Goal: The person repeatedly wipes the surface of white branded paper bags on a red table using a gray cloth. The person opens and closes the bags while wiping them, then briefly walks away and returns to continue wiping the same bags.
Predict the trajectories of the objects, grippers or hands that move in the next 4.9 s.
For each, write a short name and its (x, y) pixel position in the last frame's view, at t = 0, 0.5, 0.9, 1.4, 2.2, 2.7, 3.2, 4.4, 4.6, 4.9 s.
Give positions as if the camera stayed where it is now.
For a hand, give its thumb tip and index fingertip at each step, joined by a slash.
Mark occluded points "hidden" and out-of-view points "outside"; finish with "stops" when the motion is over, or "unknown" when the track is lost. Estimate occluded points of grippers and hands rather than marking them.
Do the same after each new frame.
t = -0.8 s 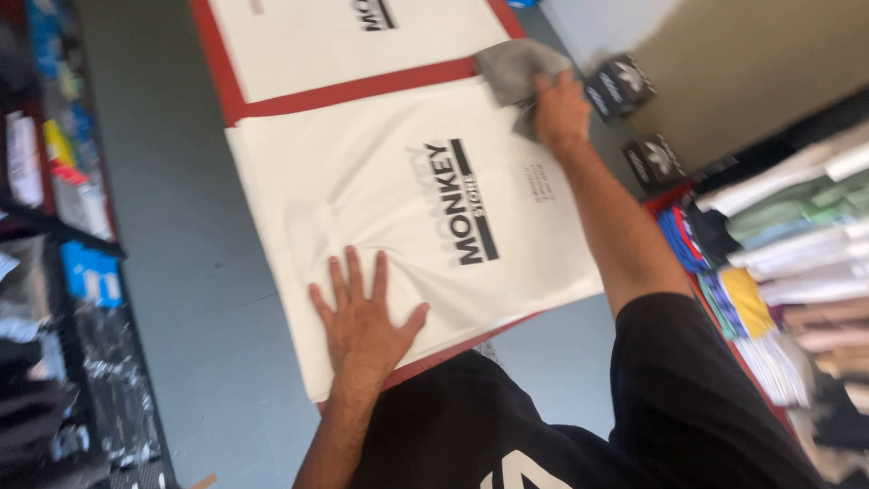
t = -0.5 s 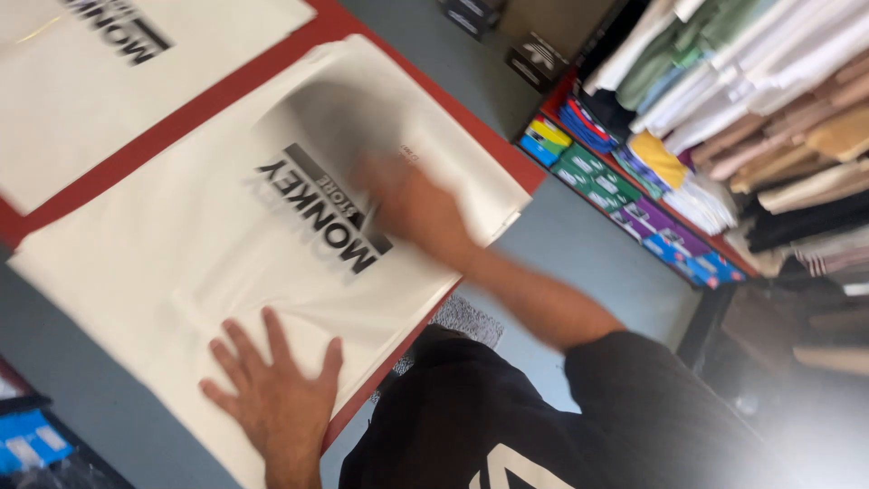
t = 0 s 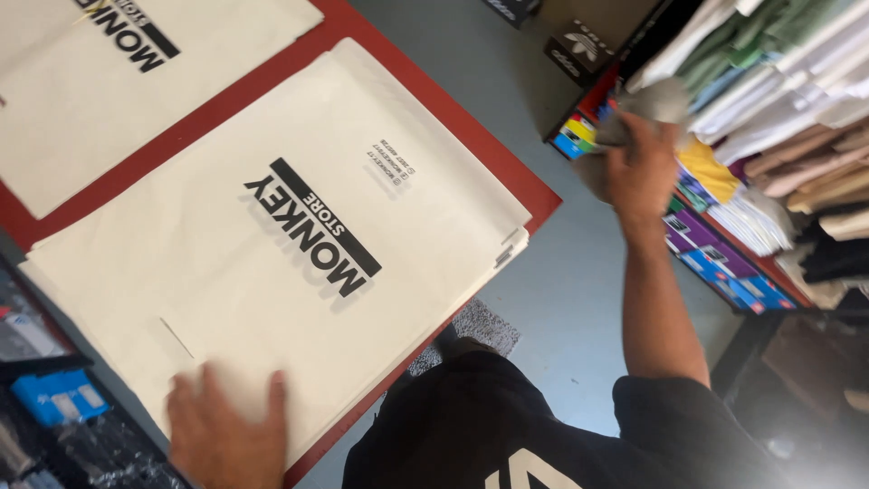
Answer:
gray cloth: (638, 125) (475, 115) (489, 119) (472, 134) stops
white Monkey Store bag: (282, 251) (295, 262) (301, 272) (313, 264) (285, 197) (272, 127) (213, 91) (143, 42) stops
left hand: (276, 377)/(204, 367) (193, 421)/(160, 438) (179, 449)/(172, 464) (194, 451)/(186, 453) (104, 356)/(99, 331) (59, 205)/(58, 161) (62, 202)/(6, 198) (32, 186)/outside (32, 182)/outside (63, 183)/(7, 173)
right hand: (616, 151)/(617, 118) (505, 173)/(496, 118) (510, 160)/(516, 125) (488, 240)/(512, 227) (454, 133)/(460, 125) (430, 70)/(433, 65) (370, 51)/(380, 54) outside outside (325, 2)/outside

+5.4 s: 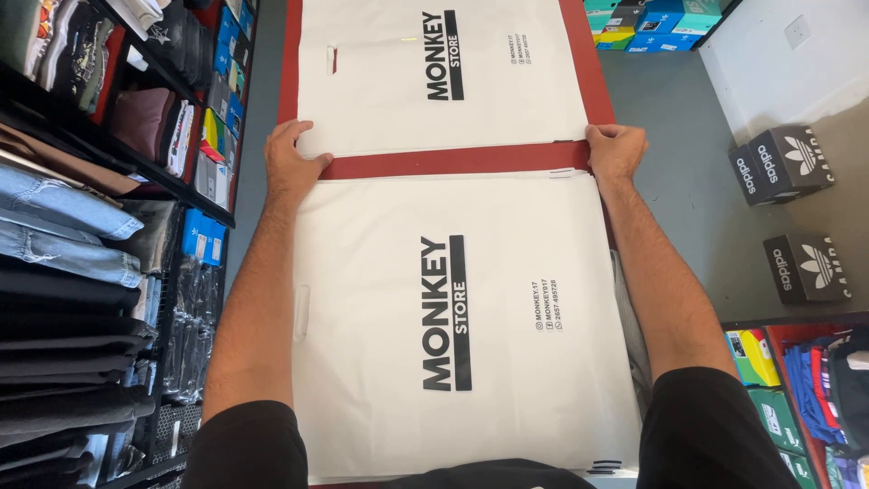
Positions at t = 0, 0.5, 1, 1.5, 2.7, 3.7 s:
gray cloth: (630, 333) (630, 333) (699, 303) (327, 231) (599, 341) (696, 385)
white Monkey Store bag: (439, 61) (411, 74) stops
left hand: (330, 159)/(311, 125) (305, 195)/(306, 176) unknown
right hand: (594, 133)/(593, 131) (629, 249)/(644, 196) (679, 341)/(698, 303) (305, 297)/(311, 240) (600, 397)/(600, 351) (706, 391)/(718, 347)

